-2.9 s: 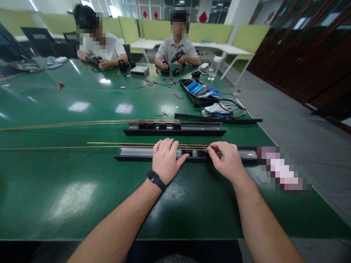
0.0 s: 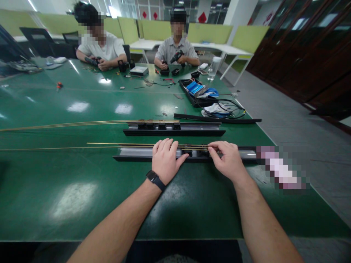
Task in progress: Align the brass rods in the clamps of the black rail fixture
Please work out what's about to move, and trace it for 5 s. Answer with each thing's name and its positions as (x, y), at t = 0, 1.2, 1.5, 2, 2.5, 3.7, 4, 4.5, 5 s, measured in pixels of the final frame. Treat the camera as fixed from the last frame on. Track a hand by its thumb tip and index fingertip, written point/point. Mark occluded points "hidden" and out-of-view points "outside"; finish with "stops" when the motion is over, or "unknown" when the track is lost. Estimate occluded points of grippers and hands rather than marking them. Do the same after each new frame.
left hand: (187, 154)/(179, 143) (187, 153)/(180, 143) (187, 154)/(179, 143) (184, 149)/(180, 144) (184, 149)/(180, 144) (185, 149)/(179, 144) (185, 149)/(180, 144) (186, 151)/(181, 140) (193, 161)/(195, 148)

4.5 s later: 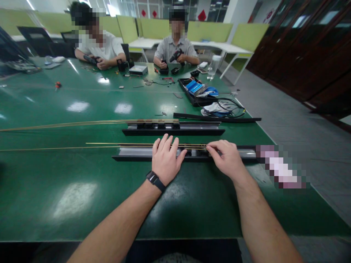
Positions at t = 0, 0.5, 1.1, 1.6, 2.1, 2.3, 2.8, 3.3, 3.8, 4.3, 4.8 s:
left hand: (185, 151)/(180, 140) (192, 161)/(194, 147) (193, 161)/(195, 147) stops

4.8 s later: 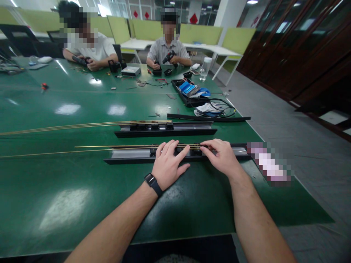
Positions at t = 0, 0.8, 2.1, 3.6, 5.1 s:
right hand: (201, 147)/(201, 145) (202, 148)/(205, 151) (201, 147)/(206, 153) (202, 146)/(211, 154) (204, 146)/(217, 154)

